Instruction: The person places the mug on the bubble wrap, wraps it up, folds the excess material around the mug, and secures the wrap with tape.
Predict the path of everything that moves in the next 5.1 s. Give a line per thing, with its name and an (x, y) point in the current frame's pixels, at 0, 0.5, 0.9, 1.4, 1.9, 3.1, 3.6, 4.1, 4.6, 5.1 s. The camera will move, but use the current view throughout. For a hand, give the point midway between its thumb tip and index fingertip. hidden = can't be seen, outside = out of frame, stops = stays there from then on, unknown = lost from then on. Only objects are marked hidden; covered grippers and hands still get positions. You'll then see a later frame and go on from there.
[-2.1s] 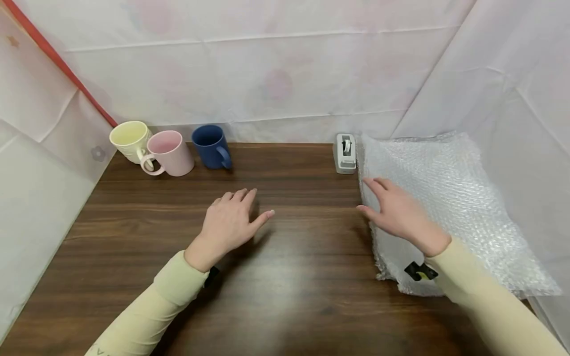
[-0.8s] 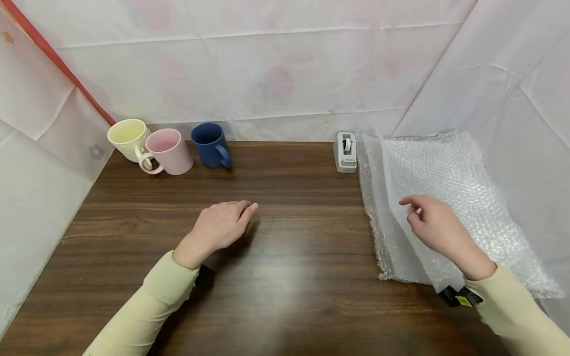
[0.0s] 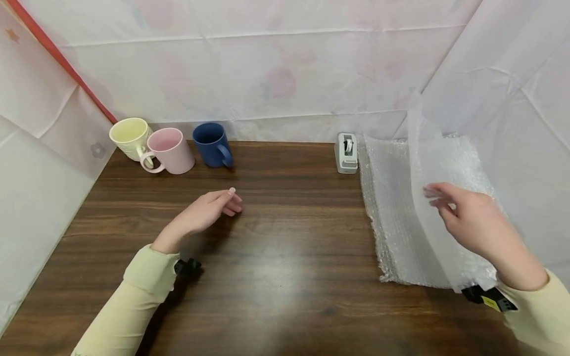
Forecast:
bubble wrap sheet: (454, 198) (444, 158) (408, 144) (345, 188) (290, 225) (280, 236) stops
left hand: (229, 197) (225, 194) (229, 197) (234, 195) (217, 179) (208, 203) (209, 203) (210, 205) (208, 205) (198, 166)
right hand: (424, 196) (414, 191) (376, 220) (337, 255) (320, 282) (338, 261) (354, 247) (355, 248) (334, 252) (333, 252)

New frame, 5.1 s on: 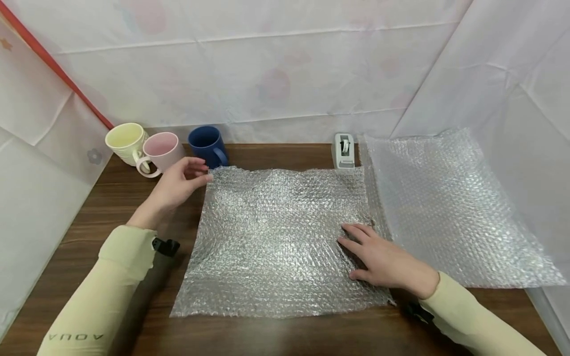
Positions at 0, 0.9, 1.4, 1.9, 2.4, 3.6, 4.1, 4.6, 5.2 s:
bubble wrap sheet: (283, 241) (283, 241) (283, 241) (283, 241) (283, 241) (283, 241) (286, 243) (287, 240) (273, 236)
dark blue mug: (208, 146) (208, 145) (204, 144) (211, 133) (252, 173) (288, 218) (288, 216) stops
left hand: (200, 170) (220, 158) (210, 155) (215, 158) (241, 207) (273, 255) (272, 254) (273, 253) (267, 253)
right hand: (336, 258) (335, 257) (335, 257) (335, 258) (335, 257) (338, 266) (371, 288) (359, 248) (324, 219)

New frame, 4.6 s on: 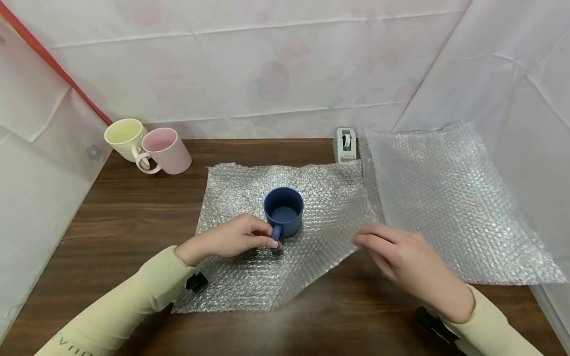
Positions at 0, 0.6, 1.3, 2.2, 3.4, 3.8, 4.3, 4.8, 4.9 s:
bubble wrap sheet: (281, 235) (268, 232) (265, 232) (267, 230) (266, 230) (265, 230) (265, 230) (267, 224) (268, 221)
left hand: (269, 248) (263, 248) (274, 250) (282, 248) (206, 310) (202, 316) (198, 324) (193, 270) (190, 250)
right hand: (352, 244) (318, 216) (297, 202) (295, 220) stops

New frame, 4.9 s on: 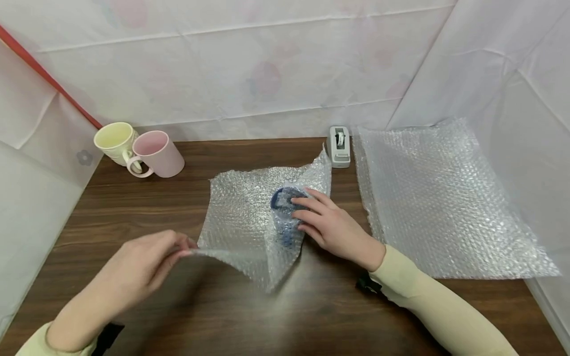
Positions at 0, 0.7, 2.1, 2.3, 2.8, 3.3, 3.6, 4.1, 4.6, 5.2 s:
bubble wrap sheet: (262, 222) (284, 210) (282, 205) (283, 203) (284, 202) (284, 203) (284, 202) (286, 200) (288, 199) (284, 199)
left hand: (182, 255) (254, 181) (287, 193) (284, 215) (283, 230) (283, 230) (282, 230) (282, 230) stops
right hand: (288, 222) (288, 223) (293, 218) (292, 218) (293, 219) (301, 207) (308, 168) (327, 166) (330, 166) (307, 181)

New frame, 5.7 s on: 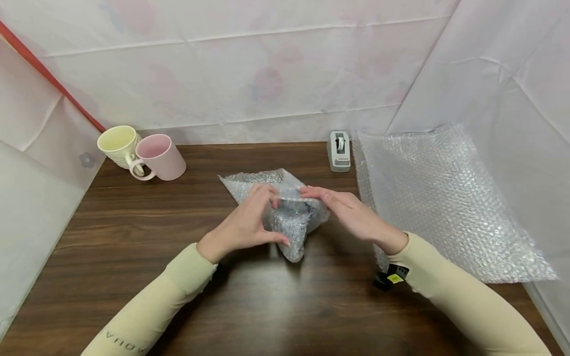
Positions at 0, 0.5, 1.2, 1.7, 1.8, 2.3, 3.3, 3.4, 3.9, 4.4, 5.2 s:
left hand: (277, 224) (288, 230) (289, 227) (263, 200) (244, 186) (225, 187) (257, 180) (262, 185) (280, 209) (282, 217) (279, 225)
right hand: (301, 196) (295, 207) (298, 218) (297, 218) (298, 218) (297, 218) (297, 219) (296, 219) (295, 218) (296, 216) (296, 212)

